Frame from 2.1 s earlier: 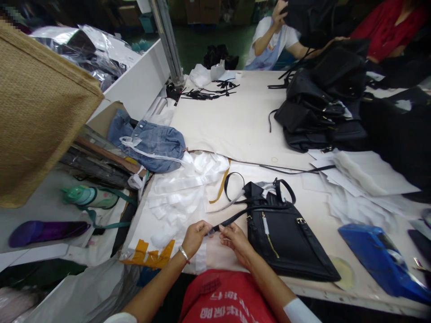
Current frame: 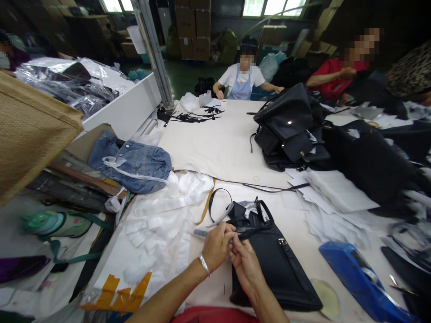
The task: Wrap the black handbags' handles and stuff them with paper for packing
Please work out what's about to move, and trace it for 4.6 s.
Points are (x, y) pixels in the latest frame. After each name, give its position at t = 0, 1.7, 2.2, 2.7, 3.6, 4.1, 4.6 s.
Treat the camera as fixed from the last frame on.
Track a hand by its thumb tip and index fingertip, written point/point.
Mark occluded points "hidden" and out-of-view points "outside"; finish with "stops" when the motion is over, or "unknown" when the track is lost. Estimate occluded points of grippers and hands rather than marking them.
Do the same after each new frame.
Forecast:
black handbag with gold zipper: (273, 265) hidden hidden (282, 308) outside (306, 318) (284, 310)
long translucent plastic sleeve: (203, 233) (206, 237) (206, 234) (228, 319) outside outside outside
left hand: (232, 232)/(233, 236) (197, 216)/(202, 214) (190, 211)/(198, 209) (222, 222)/(228, 220) outside outside outside

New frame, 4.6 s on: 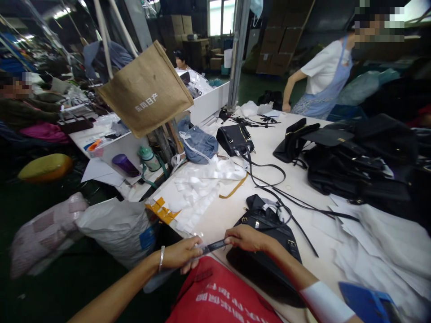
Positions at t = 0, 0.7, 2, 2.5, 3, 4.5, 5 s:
black handbag with gold zipper: (268, 249) (274, 242) (276, 240) (278, 235) (282, 235) (291, 222) (292, 223)
long translucent plastic sleeve: (162, 276) (203, 256) (220, 225) (228, 215) (240, 219) (248, 210) (249, 210)
left hand: (204, 251)/(203, 251) (216, 237)/(214, 241) (230, 212)/(228, 215) (234, 204)/(232, 210) (246, 210)/(244, 214) (256, 199)/(252, 204) (257, 199)/(253, 204)
right hand: (227, 241)/(228, 245) (228, 243)/(225, 238) (252, 211)/(248, 210) (254, 213)/(250, 215) (258, 206)/(250, 201) (279, 191)/(273, 193) (275, 195)/(271, 198)

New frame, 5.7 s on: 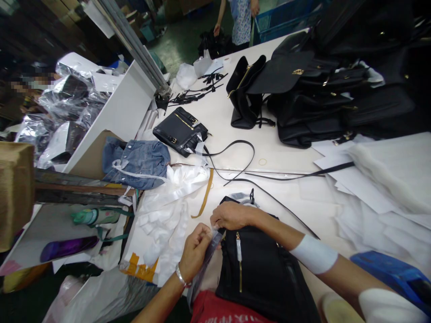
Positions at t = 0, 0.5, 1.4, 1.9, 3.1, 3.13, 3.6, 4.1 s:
long translucent plastic sleeve: (201, 269) (201, 268) (210, 262) (216, 259) (227, 257) stops
left hand: (213, 233)/(212, 237) (217, 227)/(215, 232) (225, 220)/(223, 223) (234, 221)/(231, 221) (251, 216)/(247, 217) (251, 216)/(247, 218) (253, 225)/(245, 222) (249, 218)/(247, 226)
right hand: (218, 228)/(217, 229) (225, 226)/(223, 226) (241, 215)/(237, 217) (252, 218)/(248, 214) (261, 219)/(252, 212) (260, 218)/(251, 210) (253, 218)/(246, 215) (253, 219)/(246, 216)

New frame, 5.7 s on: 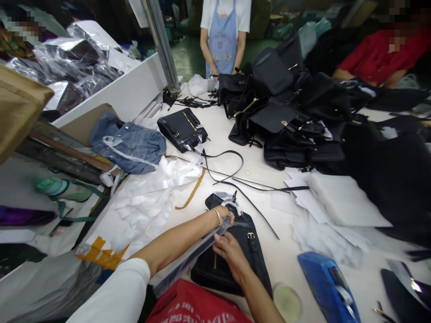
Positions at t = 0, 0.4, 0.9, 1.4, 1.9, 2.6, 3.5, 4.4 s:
black handbag with gold zipper: (229, 256) (224, 264) (227, 261) (226, 259) (231, 259) (243, 273) (249, 257) (223, 284)
long translucent plastic sleeve: (190, 258) (195, 261) (216, 204) (237, 186) (240, 191) stops
small white wrapping paper: hidden hidden hidden hidden hidden hidden (302, 212) (208, 249)
right hand: (218, 233)/(220, 229) (222, 220)/(217, 224) (194, 246)/(192, 238) (236, 218)/(238, 218) (300, 270)/(295, 269) (318, 246)/(317, 242) (288, 210)/(282, 207) (214, 254)/(207, 243)

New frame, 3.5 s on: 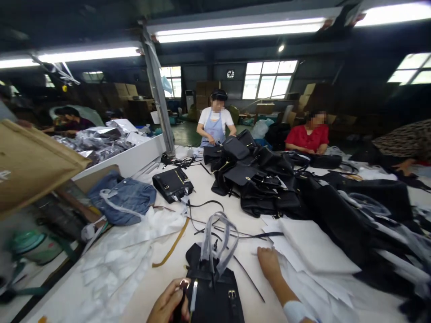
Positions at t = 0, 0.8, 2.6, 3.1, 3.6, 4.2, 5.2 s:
black handbag with gold zipper: (214, 296) outside hidden (198, 284) outside outside outside
small white wrapping paper: (275, 257) (178, 294) hidden (171, 292) (171, 291) (174, 284) (178, 291)
left hand: (184, 286)/(193, 282) (167, 288)/(172, 287) unknown
right hand: (263, 256)/(258, 254) (184, 305)/(179, 293) unknown

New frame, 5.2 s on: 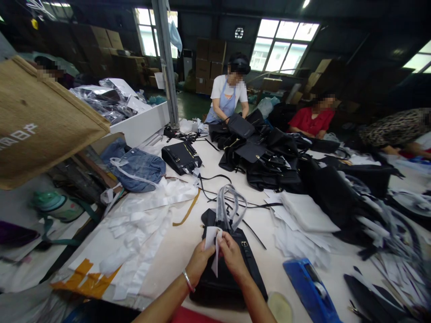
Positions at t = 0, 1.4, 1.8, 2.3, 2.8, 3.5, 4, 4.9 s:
black handbag with gold zipper: (229, 260) (225, 261) (230, 258) (232, 259) (232, 261) (239, 262) (241, 260) (251, 275)
small white wrapping paper: (213, 240) (214, 237) (214, 237) (220, 239) (224, 239) (235, 245) (238, 258) (240, 255)
left hand: (218, 244)/(220, 236) (217, 238)/(224, 239) (215, 237)/(220, 234) (226, 240)/(225, 237) (227, 240)/(225, 243) (228, 256)/(238, 248) (243, 261)/(236, 255) (247, 261)/(238, 253)
right hand: (220, 238)/(215, 233) (218, 237)/(213, 239) (220, 236)/(218, 241) (229, 236)/(226, 237) (232, 238)/(230, 236) (237, 244)/(234, 242) (265, 273)/(260, 261) outside

